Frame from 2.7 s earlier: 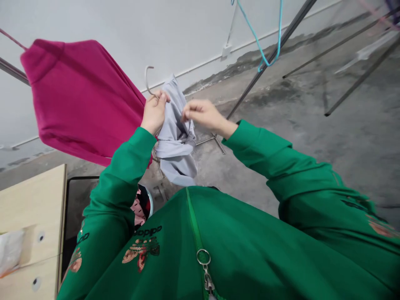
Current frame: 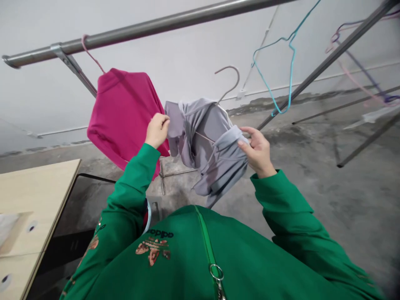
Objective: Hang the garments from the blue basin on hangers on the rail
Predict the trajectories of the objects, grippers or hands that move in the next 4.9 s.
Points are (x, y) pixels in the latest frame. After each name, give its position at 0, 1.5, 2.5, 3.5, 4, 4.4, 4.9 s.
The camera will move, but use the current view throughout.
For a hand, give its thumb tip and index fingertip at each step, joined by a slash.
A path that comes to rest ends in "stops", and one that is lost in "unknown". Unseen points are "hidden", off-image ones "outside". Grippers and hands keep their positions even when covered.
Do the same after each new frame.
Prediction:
light grey garment: (209, 148) (196, 146) (193, 159) (200, 160) (204, 164) stops
white wire hanger: (216, 105) (193, 116) (197, 129) (208, 132) (212, 136) (217, 142) (216, 138)
left hand: (170, 122)/(172, 123) (160, 141)/(161, 143) (162, 149)/(163, 153) (171, 154)/(173, 152) (181, 152)/(177, 160) (155, 143)/(153, 151) (168, 154)/(162, 157)
right hand: (237, 142)/(239, 130) (245, 120)/(243, 115) (222, 133)/(220, 131) (207, 129)/(206, 135) (214, 115)/(218, 129) (224, 112)/(226, 127) (225, 109)/(226, 124)

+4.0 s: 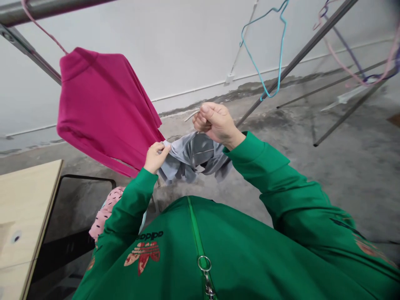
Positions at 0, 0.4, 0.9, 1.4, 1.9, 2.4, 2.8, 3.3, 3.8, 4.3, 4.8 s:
light grey garment: (194, 157) (188, 159) (190, 158) (192, 153) (196, 153) (196, 152) (195, 151) (194, 153) (195, 154) (199, 148) (197, 148)
white wire hanger: (199, 127) (205, 133) (203, 129) (199, 128) (206, 125) (213, 121) (214, 120) (216, 122) (208, 117) (206, 112) (202, 114)
left hand: (169, 146)/(166, 155) (140, 139)/(139, 148) (155, 149)/(149, 153) (156, 141)/(161, 138) (156, 146)/(152, 135) (151, 147)/(152, 147) (159, 138)/(158, 134) (141, 132)/(140, 135) (160, 134)/(158, 124) (165, 130)/(169, 120) (179, 129)/(179, 117)
right hand: (200, 103)/(206, 119) (210, 100)/(214, 117) (211, 96)/(213, 113) (203, 102)/(204, 117) (215, 93)/(215, 111) (234, 82)/(228, 103) (239, 79)/(231, 100) (239, 81)/(237, 101) (235, 65)/(223, 94) (221, 76)/(217, 98) (215, 83)/(209, 102)

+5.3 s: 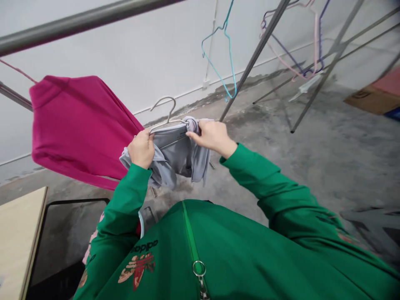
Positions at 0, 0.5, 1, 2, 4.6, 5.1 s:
light grey garment: (172, 156) (168, 156) (170, 147) (176, 148) (139, 120) (139, 120)
white wire hanger: (168, 122) (159, 132) (130, 127) (145, 85) hidden hidden
pink top with black dashes: (93, 242) (93, 242) (93, 242) (93, 242) (93, 242) outside
left hand: (151, 134)/(151, 132) (146, 142)/(147, 140) (122, 138)/(124, 137) (139, 157)/(131, 144) (147, 246)/(149, 245) (146, 288)/(145, 285)
right hand: (189, 131)/(200, 129) (187, 128)/(185, 125) (210, 123)/(206, 124) (188, 105)/(200, 117) unknown

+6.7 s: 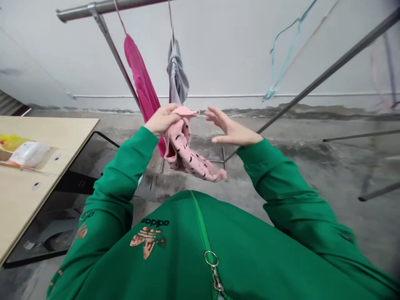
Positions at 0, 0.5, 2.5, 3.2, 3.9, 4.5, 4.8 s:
pink top with black dashes: (186, 148) (199, 162) (194, 160) (215, 158) (233, 157) (183, 149) (178, 152)
light blue hanger: (286, 52) (286, 52) (283, 45) (318, 121) (306, 170) (224, 147) (207, 146)
left hand: (184, 119)/(186, 114) (171, 151)/(176, 150) (202, 134)/(198, 139) unknown
right hand: (209, 146)/(200, 124) (209, 124)/(212, 125) (271, 65)/(284, 56) (308, 122)/(323, 114) (324, 174)/(311, 166) (227, 143)/(224, 143) (200, 136)/(202, 141)

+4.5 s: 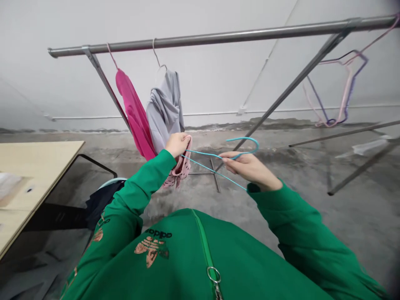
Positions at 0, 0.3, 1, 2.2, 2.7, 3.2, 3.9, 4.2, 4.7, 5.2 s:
pink top with black dashes: (179, 167) (175, 170) (172, 180) (183, 168) (183, 164) (190, 165) (184, 161) (179, 159) (183, 170) (233, 156)
light blue hanger: (217, 163) (203, 164) (190, 145) (174, 139) (180, 135) (194, 133) (179, 133) (176, 133) (181, 137) (228, 85)
left hand: (190, 137)/(189, 144) (189, 148)/(190, 154) (181, 138)/(179, 143) (164, 136)/(165, 136) (163, 141)/(164, 140) (147, 157)/(141, 157) (150, 146)/(150, 149) (144, 143)/(143, 147) (150, 145)/(150, 148) (147, 161)/(149, 157)
right hand: (220, 160)/(216, 159) (195, 155)/(196, 159) (197, 150)/(195, 145) (210, 153)/(206, 146) (211, 140)/(209, 141) (222, 138)/(220, 140) (215, 145)/(210, 135) (218, 141)/(215, 142) (220, 158)/(214, 158) (266, 116)/(263, 111)

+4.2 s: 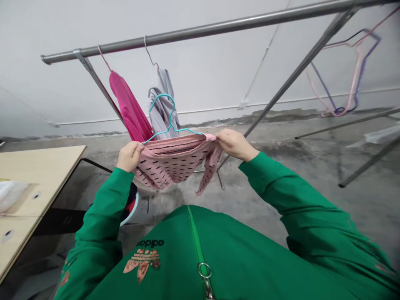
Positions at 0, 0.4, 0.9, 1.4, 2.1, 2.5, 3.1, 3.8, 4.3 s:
pink top with black dashes: (178, 160) (183, 171) (233, 155) (195, 121) (185, 131) (173, 162) stops
light blue hanger: (173, 133) (178, 138) (222, 81) (188, 61) (179, 73) (169, 80) stops
left hand: (141, 146)/(141, 150) (147, 148)/(149, 150) (145, 164)/(148, 160) (142, 181)/(144, 178) (144, 190)/(147, 188) (146, 217)/(147, 216) (133, 251)/(136, 248) (117, 218)/(98, 214) unknown
right hand: (217, 140)/(214, 141) (219, 157)/(213, 158) (265, 111)/(263, 105) (198, 85)/(195, 94) (188, 107)/(191, 97) (163, 196)/(163, 194) (126, 213)/(118, 202) (89, 201)/(87, 204) (94, 188)/(95, 158)

